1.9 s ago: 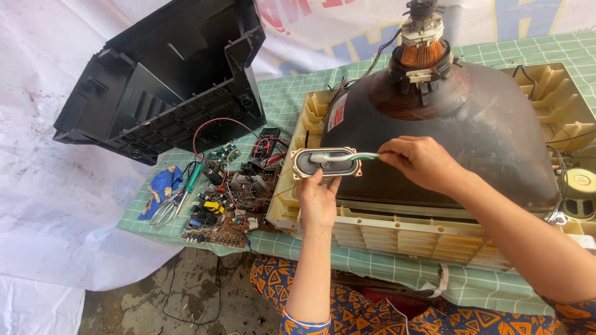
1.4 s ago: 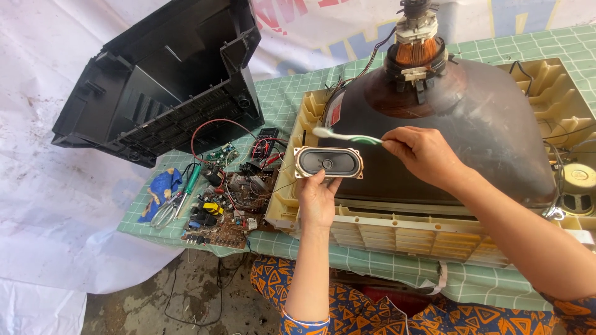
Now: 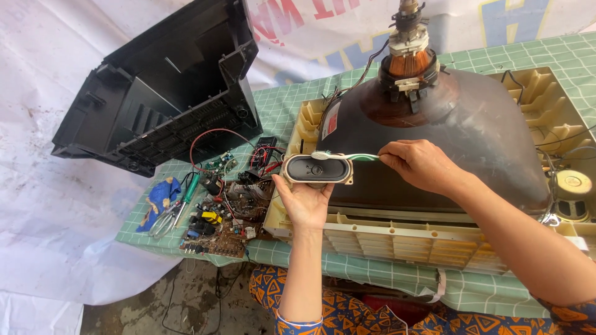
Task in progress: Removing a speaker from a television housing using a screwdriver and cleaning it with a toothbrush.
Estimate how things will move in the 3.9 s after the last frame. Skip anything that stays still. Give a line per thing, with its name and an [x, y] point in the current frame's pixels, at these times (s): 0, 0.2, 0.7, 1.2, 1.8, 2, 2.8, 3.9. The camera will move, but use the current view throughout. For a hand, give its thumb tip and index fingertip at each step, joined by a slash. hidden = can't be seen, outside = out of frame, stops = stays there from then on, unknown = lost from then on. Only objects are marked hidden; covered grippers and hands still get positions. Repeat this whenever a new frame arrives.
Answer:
oval black speaker with metal frame: [318, 169] [323, 173] [310, 173] [306, 173] [307, 174] [307, 173] [310, 173] [317, 172]
green and white toothbrush: [354, 156] [339, 175] [367, 174] [368, 160] [367, 155] [362, 158] [365, 144] [348, 160]
left hand: [276, 173]/[300, 158] [283, 174]/[304, 162] [277, 183]/[291, 167] [274, 185]/[286, 169] [275, 186]/[287, 169] [273, 185]/[288, 170] [275, 182]/[291, 169] [281, 177]/[298, 164]
right hand: [381, 156]/[383, 159] [366, 170]/[370, 174] [396, 167]/[398, 172] [400, 153]/[401, 160] [400, 150]/[401, 156] [394, 151]/[395, 156] [389, 147]/[390, 148] [375, 156]/[375, 155]

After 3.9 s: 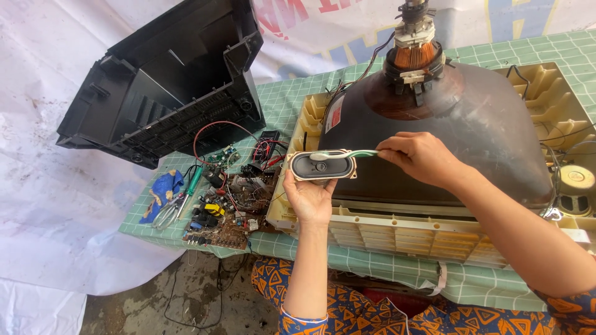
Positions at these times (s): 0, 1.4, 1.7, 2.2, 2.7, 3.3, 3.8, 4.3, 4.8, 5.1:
green and white toothbrush: [353, 154] [340, 156] [348, 146] [345, 155] [357, 141] [361, 140] [355, 150] [366, 140] [358, 156] [360, 152]
right hand: [381, 149]/[381, 148] [369, 158]/[367, 154] [373, 154]/[373, 150] [372, 156]/[374, 153] [380, 150]/[383, 147] [384, 148]/[387, 146] [381, 151]/[385, 151] [388, 145]/[393, 145] [385, 152]/[390, 157] [387, 151]/[391, 156]

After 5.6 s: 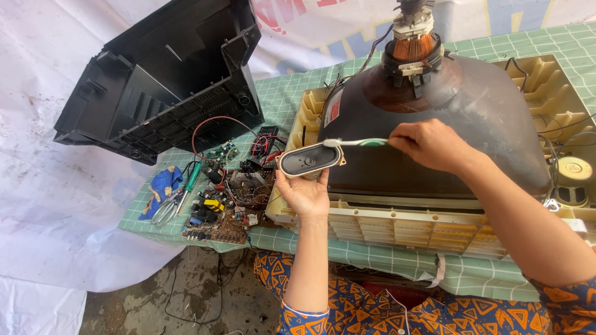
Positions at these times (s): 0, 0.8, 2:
oval black speaker with metal frame: [309, 160] [311, 160] [322, 159]
left hand: [275, 171]/[291, 158] [275, 169]/[291, 157] [289, 165]/[305, 152]

